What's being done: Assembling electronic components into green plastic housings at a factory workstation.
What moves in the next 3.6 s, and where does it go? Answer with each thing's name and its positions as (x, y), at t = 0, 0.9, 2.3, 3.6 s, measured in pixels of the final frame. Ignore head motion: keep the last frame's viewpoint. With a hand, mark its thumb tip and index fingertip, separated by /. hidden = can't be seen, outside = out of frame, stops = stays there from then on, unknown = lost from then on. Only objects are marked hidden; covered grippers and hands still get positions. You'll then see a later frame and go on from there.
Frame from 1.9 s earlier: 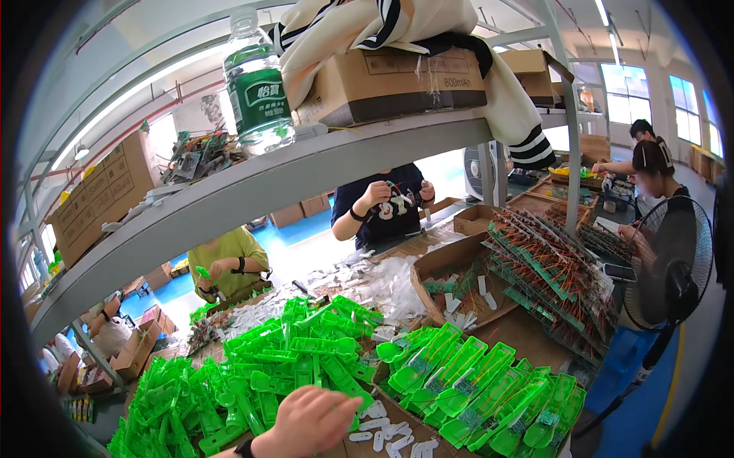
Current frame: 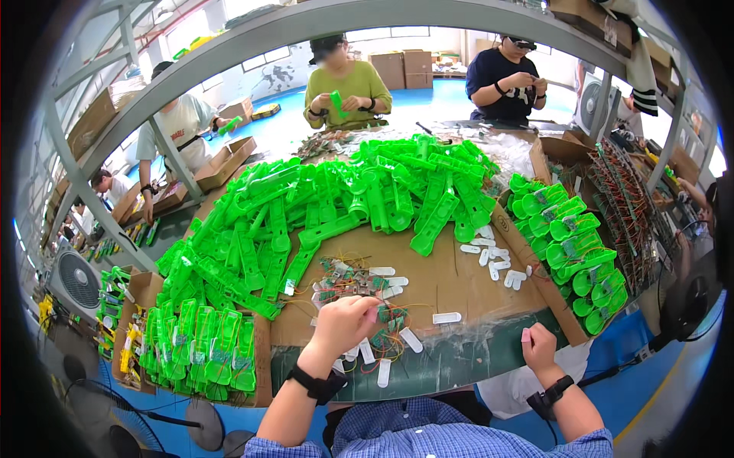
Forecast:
empty shallow cardboard tray: (226, 164) (226, 164) (226, 164) (306, 230)
left hand: (374, 311)/(377, 303) (426, 306)/(424, 301) (314, 338)/(302, 330) (313, 342)/(305, 334)
right hand: (526, 332)/(530, 340) (375, 365)/(346, 333) (472, 315)/(469, 295) (431, 234)/(417, 233)

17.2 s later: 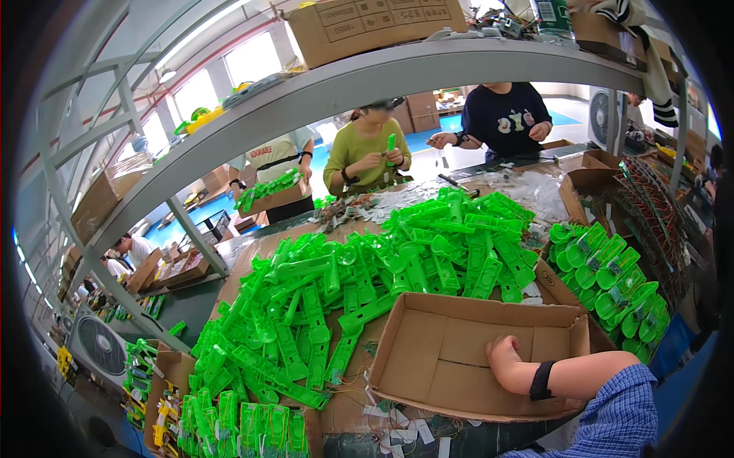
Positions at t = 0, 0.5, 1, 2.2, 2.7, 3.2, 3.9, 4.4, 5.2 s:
cardboard tray of wired green housings: (247, 429) (247, 429) hidden (250, 436) (250, 438) (248, 441) (253, 439) (255, 442) (248, 437)
right hand: (502, 352)/(500, 346) (471, 377)/(471, 370) outside/(342, 446) (311, 438)/(328, 426) (311, 447)/(328, 431) (313, 447)/(330, 428) (315, 445)/(337, 428) (313, 449)/(326, 433) (315, 438)/(326, 424)

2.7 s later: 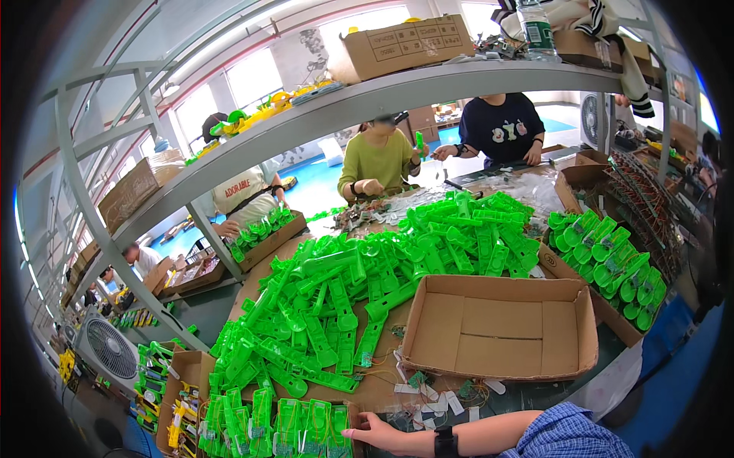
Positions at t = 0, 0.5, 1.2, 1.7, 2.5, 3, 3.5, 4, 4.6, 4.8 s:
cardboard tray of wired green housings: (279, 428) (280, 428) (282, 428) (283, 430) (282, 421) (288, 366) (305, 272) (314, 243) (325, 240) (318, 244)
right hand: (344, 431)/(357, 417) (347, 429)/(359, 414) (349, 427)/(365, 414) (348, 429)/(356, 419) (355, 412)/(359, 405) (370, 359)/(366, 355) (373, 256)/(362, 263) (370, 221)/(367, 226) (378, 221)/(372, 227) (367, 223)/(364, 231)

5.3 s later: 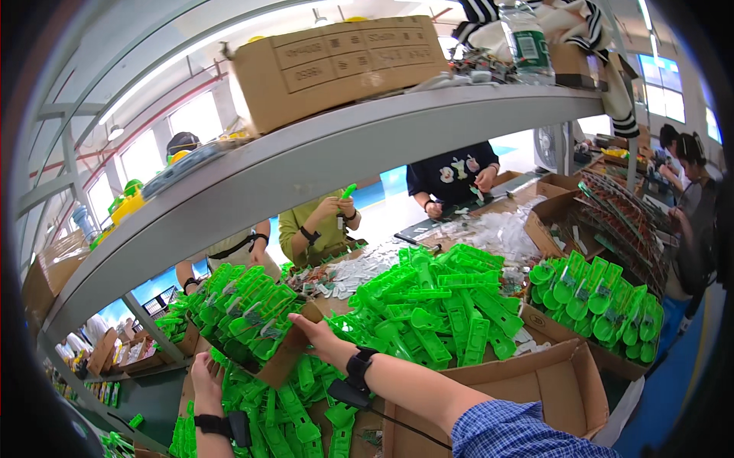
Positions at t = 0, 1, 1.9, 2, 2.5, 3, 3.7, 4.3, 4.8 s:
empty shallow cardboard tray: (499, 401) (495, 408) outside outside outside outside stops
cardboard tray of wired green housings: (247, 321) (203, 321) stops
green plastic housing: (476, 340) (476, 340) (476, 340) (476, 340) (476, 340) (472, 351) outside outside outside
small white plastic piece: hidden hidden hidden hidden (546, 369) (546, 369) (546, 369) (536, 371) outside
left hand: (203, 354)/(207, 352) (394, 454)/(393, 447) unknown
right hand: (292, 315)/(297, 318) (600, 382)/(600, 364) outside outside (480, 439)/(471, 425) (470, 367)/(478, 356) (516, 439)/(505, 424) (539, 376)/(540, 365) outside

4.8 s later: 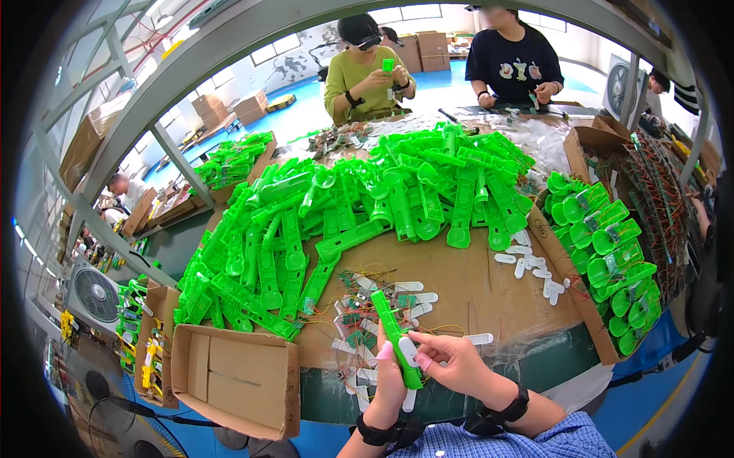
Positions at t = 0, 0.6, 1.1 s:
green plastic housing: (396, 339) (389, 353) (398, 350)
left hand: (385, 341)/(386, 317) (384, 352)/(371, 326) (391, 351)/(382, 323)

